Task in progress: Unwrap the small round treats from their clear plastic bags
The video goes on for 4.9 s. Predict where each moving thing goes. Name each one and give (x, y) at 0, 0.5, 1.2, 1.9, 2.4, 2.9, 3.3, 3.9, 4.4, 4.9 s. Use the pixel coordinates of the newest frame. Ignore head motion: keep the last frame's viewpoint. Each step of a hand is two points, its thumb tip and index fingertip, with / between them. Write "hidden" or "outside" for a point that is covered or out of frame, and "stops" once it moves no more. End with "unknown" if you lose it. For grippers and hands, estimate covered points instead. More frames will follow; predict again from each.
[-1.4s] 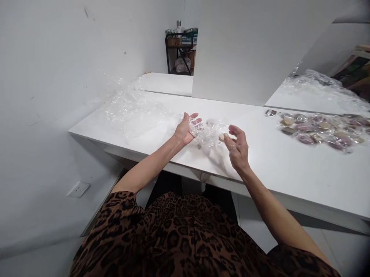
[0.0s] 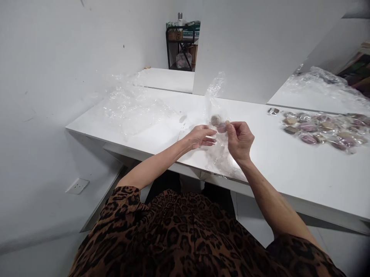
clear plastic bag: (217, 127) (218, 142) (216, 146) (204, 152) (209, 144) (208, 118) (170, 52) (146, 88) (135, 66) hidden
gold wrapped round treat: (222, 139) (222, 139) (222, 139) (222, 139) (222, 139) (222, 139) hidden hidden hidden (253, 149)
silver wrapped round treat: (210, 122) (210, 122) (210, 122) (210, 122) (210, 122) (210, 122) hidden hidden hidden (259, 138)
pink wrapped round treat: (223, 127) (219, 129) (214, 133) (231, 129) (243, 127) (252, 137) (252, 137) hidden hidden (269, 141)
grey wrapped round treat: (215, 121) hidden hidden hidden (233, 121) (236, 126) (236, 126) (258, 128) (269, 129) (274, 131)
right hand: (227, 122)/(228, 127) (229, 124)/(230, 125) (232, 127)/(238, 133) (205, 132)/(210, 135) (233, 126)/(236, 133) (229, 129)/(229, 133) (202, 132)/(204, 122) (234, 141)/(232, 135) (251, 145)/(249, 134) (274, 135)/(272, 134)

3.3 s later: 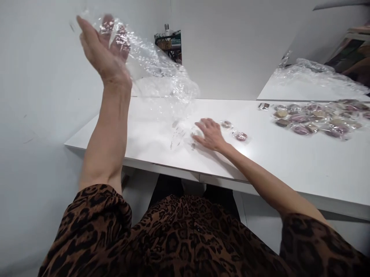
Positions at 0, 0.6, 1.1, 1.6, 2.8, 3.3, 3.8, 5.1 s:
clear plastic bag: (151, 65) (136, 99) (125, 79) hidden hidden hidden hidden hidden
clear plastic bag: (175, 95) (175, 95) (175, 95) (175, 95) (175, 95) (176, 94) (180, 105) (217, 141)
gold wrapped round treat: hidden hidden hidden (248, 148) (285, 119) stops
silver wrapped round treat: hidden hidden hidden (252, 135) (261, 118) stops
pink wrapped round treat: (241, 136) hidden hidden (260, 137) hidden hidden hidden hidden
grey wrapped round treat: (227, 125) (247, 126) (258, 126) (264, 127) hidden hidden hidden hidden
left hand: (76, 22)/(91, 16) (81, 67)/(93, 75) (139, 72)/(130, 76) (247, 136)/(240, 127) (177, 109)/(168, 102) (184, 102)/(175, 95) (176, 110)/(178, 111) (208, 118)/(203, 115)
right hand: (194, 135)/(195, 124) (227, 141)/(226, 135) (244, 143)/(242, 132) (265, 130)/(264, 129) unknown

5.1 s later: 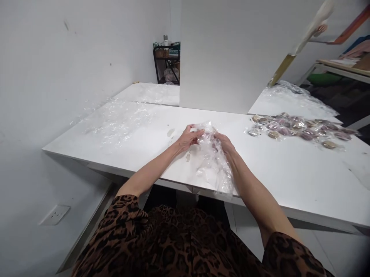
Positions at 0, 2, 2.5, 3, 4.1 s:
clear plastic bag: (213, 154) (217, 149) (236, 134) hidden (236, 133)
pink wrapped round treat: hidden (195, 145) (195, 141) (207, 150) (230, 142)
left hand: (205, 130)/(200, 127) (192, 123)/(201, 132) (194, 130)/(196, 134) (192, 124)/(189, 120) (234, 141)/(235, 137)

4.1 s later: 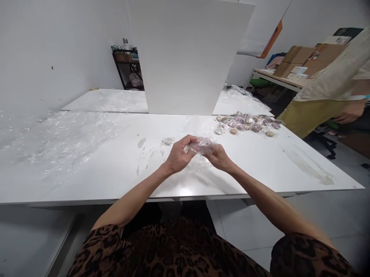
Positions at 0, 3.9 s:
clear plastic bag: (201, 140) (190, 142)
left hand: (201, 148)/(201, 143) (167, 148)/(172, 148)

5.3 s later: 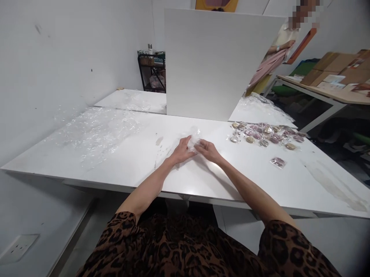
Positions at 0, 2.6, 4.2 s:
clear plastic bag: hidden (160, 108) (199, 149)
left hand: (195, 152)/(192, 139) (162, 111)/(156, 115) (183, 132)/(185, 137)
right hand: (197, 144)/(197, 146) (225, 150)/(222, 146) (212, 120)/(209, 131)

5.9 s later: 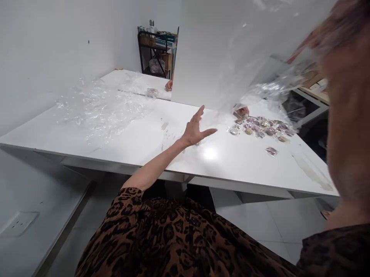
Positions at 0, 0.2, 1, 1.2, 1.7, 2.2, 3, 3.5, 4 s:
clear plastic bag: hidden (258, 94) (102, 70) (85, 83) hidden hidden hidden hidden hidden
pink wrapped round treat: (271, 151) (271, 151) (271, 151) (271, 151) (271, 151) (271, 151) (276, 148) (279, 146) hidden
brown wrapped round treat: hidden hidden (186, 139) (186, 139) (189, 140) (189, 128) (257, 106) (250, 96) (250, 96)
pale wrapped round treat: hidden hidden (196, 143) (196, 143) (196, 145) (200, 134) (257, 108) stops
left hand: (213, 127)/(206, 111) (214, 120)/(212, 116) (99, 75)/(64, 41) (131, 96)/(111, 71) (189, 142)/(192, 138) (188, 128)/(188, 125) (209, 137)/(209, 137) (207, 136)/(209, 136) (205, 135)/(206, 135)

